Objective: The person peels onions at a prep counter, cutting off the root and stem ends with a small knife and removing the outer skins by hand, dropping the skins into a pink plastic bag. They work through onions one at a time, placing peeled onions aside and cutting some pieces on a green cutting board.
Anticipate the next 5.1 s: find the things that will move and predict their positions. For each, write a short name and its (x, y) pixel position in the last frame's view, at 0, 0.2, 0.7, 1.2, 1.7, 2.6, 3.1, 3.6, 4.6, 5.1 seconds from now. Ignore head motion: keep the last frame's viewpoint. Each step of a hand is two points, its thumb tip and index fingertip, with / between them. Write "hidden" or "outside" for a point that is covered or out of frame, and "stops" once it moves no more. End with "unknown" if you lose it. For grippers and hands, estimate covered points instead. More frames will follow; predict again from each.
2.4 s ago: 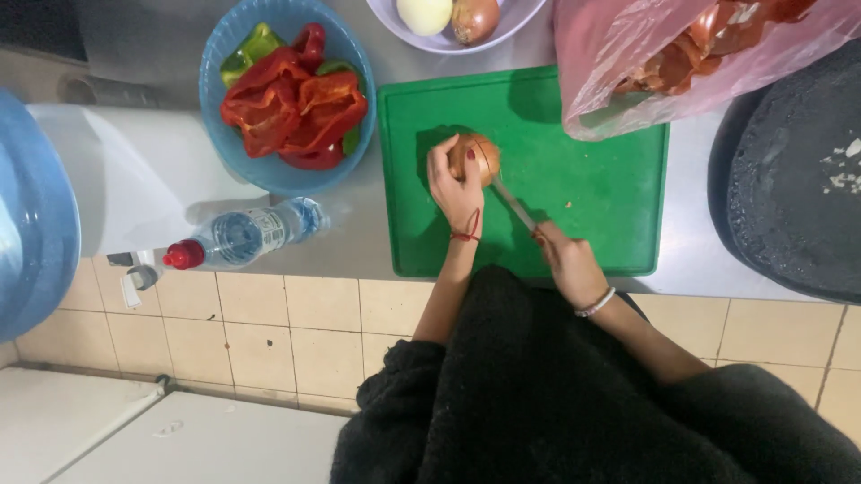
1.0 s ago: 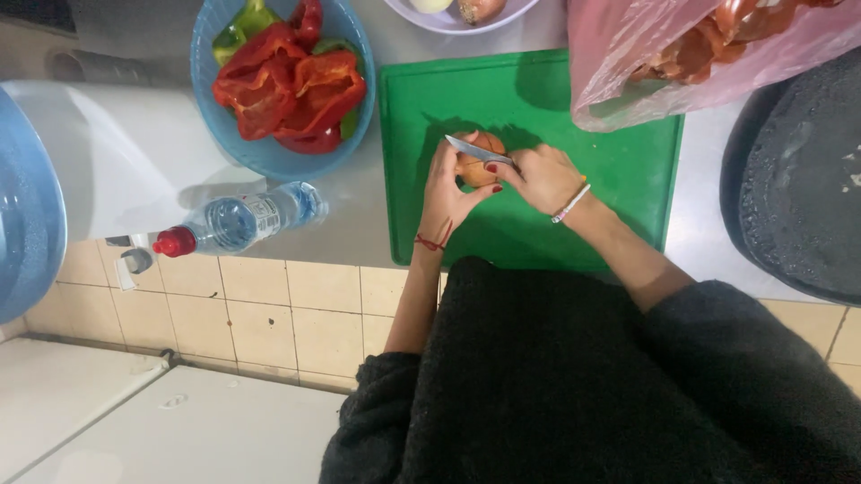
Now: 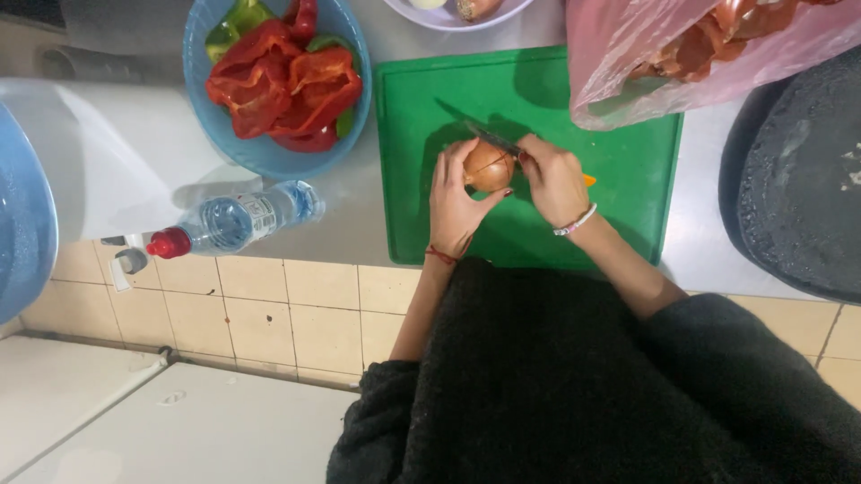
yellow onion: (488, 165) (487, 165) (486, 162) (487, 165) (500, 157) (497, 152) (501, 150) (517, 162) (514, 146) (509, 149)
small orange-handled knife: (525, 155) (526, 158) (525, 161) (524, 159) (531, 195) (533, 157) (532, 195) (547, 210) (758, 109) (781, 32)
piece of brown onion skin: hidden hidden hidden hidden hidden (499, 154) (506, 183) (526, 194) (765, 74) outside
left hand: (508, 188)/(474, 137) (504, 187)/(475, 136) (509, 186)/(478, 136) (503, 191)/(494, 134) (515, 175)/(495, 123) (512, 179)/(496, 120) (526, 166)/(493, 122) (534, 190)/(505, 131) (532, 178)/(508, 122) (514, 180)/(494, 117)
right hand: (523, 158)/(522, 153) (495, 167)/(523, 161) (495, 163)/(519, 166) (502, 154)/(525, 166) (501, 198)/(523, 193) (505, 167)/(529, 166) (509, 195)/(522, 194) (532, 206)/(537, 212) (754, 99)/(721, 127) (793, 6)/(774, 12)

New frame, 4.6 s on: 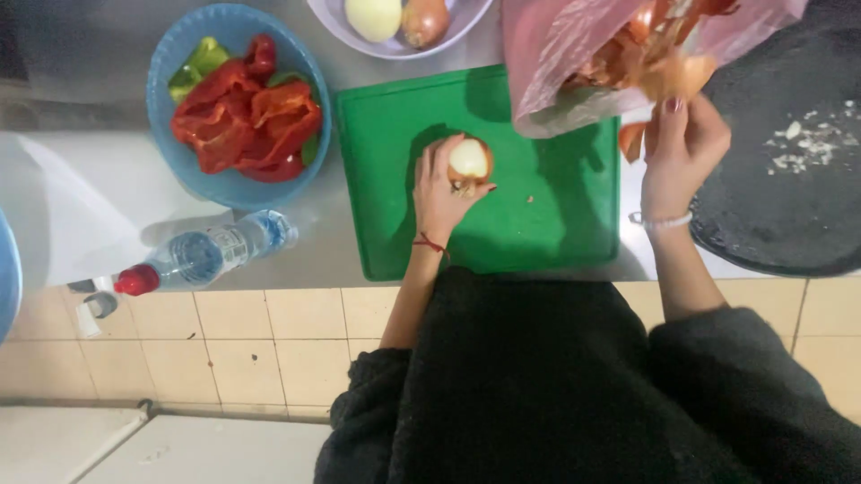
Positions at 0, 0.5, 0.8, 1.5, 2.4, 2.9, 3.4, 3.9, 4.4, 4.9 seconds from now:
yellow onion: (470, 161) (465, 165) (465, 165) (479, 172) (475, 184) (477, 178) (478, 173) (482, 180) (482, 159) (472, 171)
small orange-handled knife: (677, 108) (692, 39) (726, 38) (581, 141) (507, 184) (510, 182) (512, 166) (514, 176) (530, 198) (538, 167)
piece of brown onion skin: (677, 77) (698, 4) hidden hidden hidden hidden hidden hidden hidden hidden
left hand: (491, 189)/(460, 139) (474, 193)/(447, 136) (467, 199)/(449, 138) (492, 200)/(465, 142) (486, 206)/(477, 153) (491, 207)/(478, 154) (495, 194)/(473, 151) (499, 206)/(481, 148) (502, 186)/(483, 140) (488, 197)/(465, 146)
right hand: (671, 99)/(649, 126) (697, 16)/(683, 22) (743, 24)/(730, 33) (585, 143)/(581, 139) (478, 191)/(500, 183) (486, 191)/(510, 193) (489, 185)/(502, 170) (501, 179)/(503, 170) (516, 193)/(523, 189) (534, 178)/(534, 169)

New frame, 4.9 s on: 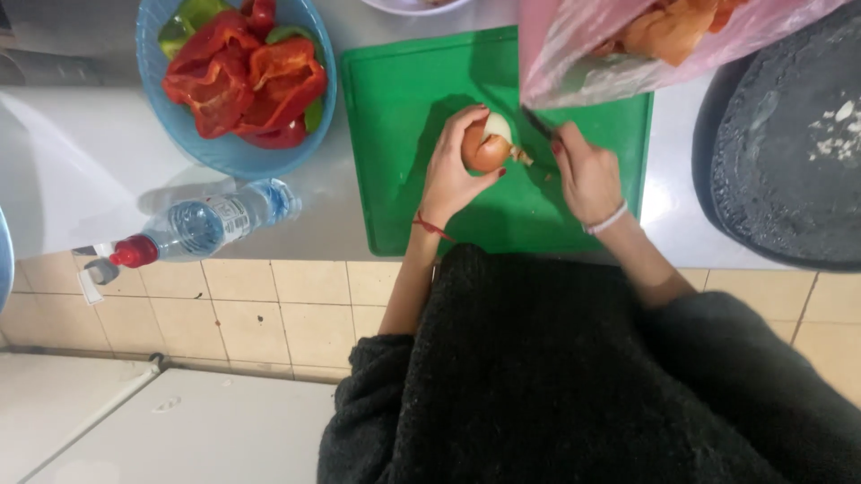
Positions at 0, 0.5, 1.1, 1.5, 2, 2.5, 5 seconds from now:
small orange-handled knife: (560, 141) (529, 147) (527, 144) (538, 161) (536, 156) (516, 164) hidden
left hand: (503, 172)/(481, 115) (493, 177)/(488, 121) (499, 170)/(493, 117) (514, 159)/(499, 108) (518, 154)/(482, 104) (482, 168)/(466, 122) unknown
right hand: (554, 153)/(555, 143) (498, 157)/(517, 144) (487, 162)/(514, 157) (500, 170)/(524, 171) (514, 158)/(527, 176) (490, 170)/(492, 179) unknown

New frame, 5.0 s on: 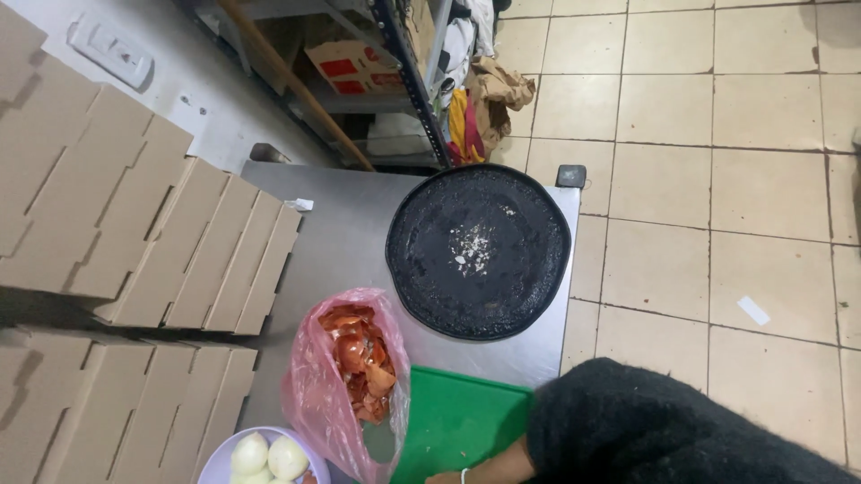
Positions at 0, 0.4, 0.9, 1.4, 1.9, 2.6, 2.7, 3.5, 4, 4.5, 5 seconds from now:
small orange-handled knife: hidden hidden outside outside outside outside outside (380, 460) outside outside outside
large piece of brown onion skin: hidden hidden outside outside outside outside outside (369, 453) hidden hidden hidden

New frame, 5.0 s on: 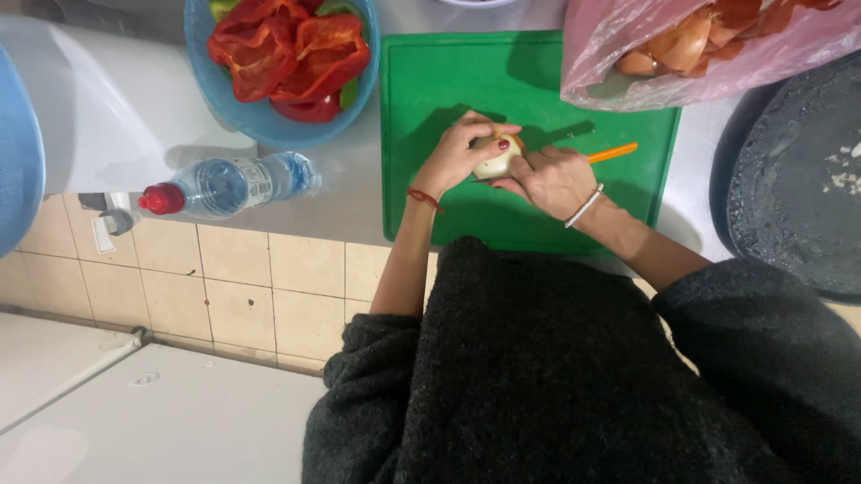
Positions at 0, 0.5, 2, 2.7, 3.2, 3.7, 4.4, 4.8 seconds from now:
yellow onion: (496, 156) (493, 151) (480, 147) (482, 164) (478, 168) stops
small orange-handled knife: (558, 163) (555, 164) (751, 62) (558, 168) (552, 169) (534, 156) (533, 156) (525, 155)
left hand: (505, 149)/(514, 132) (492, 136)/(502, 119) (460, 118)/(476, 111) (486, 141)/(484, 130) (478, 142)/(481, 142) (494, 154)/(497, 155) (498, 158)/(493, 159) (492, 148)/(492, 149)
right hand: (497, 189)/(523, 173) (495, 191)/(528, 171) (710, 52)/(734, 70) (542, 161)/(542, 160) (521, 174)/(532, 166) (489, 194)/(504, 149) (494, 186)/(514, 164) (477, 200)/(502, 159)

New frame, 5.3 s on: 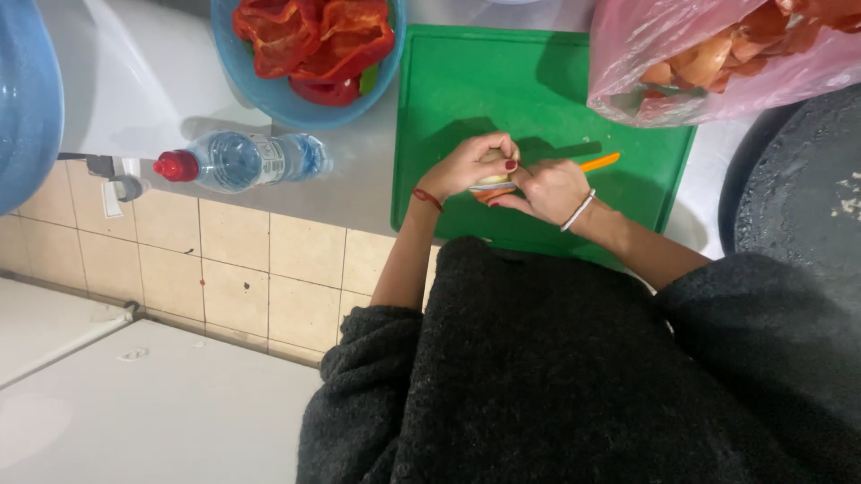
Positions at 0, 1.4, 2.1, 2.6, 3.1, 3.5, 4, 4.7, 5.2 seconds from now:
yellow onion: (492, 179) (505, 181) (512, 178) (522, 177) (526, 180) stops
small orange-handled knife: (541, 175) (568, 201) (559, 183) (565, 174) (585, 169) (581, 197) (592, 209) (588, 179) (592, 197)
left hand: (514, 167)/(505, 163) (500, 141)/(500, 144) (504, 165)/(498, 156) (544, 191)/(515, 149) (546, 201)/(519, 158) (541, 194)/(526, 152) (550, 199)/(522, 153) (555, 193)/(528, 155) (549, 197)/(523, 158)
right hand: (497, 205)/(526, 185) (518, 238)/(539, 217) (534, 177)/(547, 170) (547, 173)/(557, 168) (562, 180)/(573, 169) (572, 201)/(573, 186) (593, 217)/(587, 188) (588, 177)/(585, 185) (588, 201)/(584, 189)

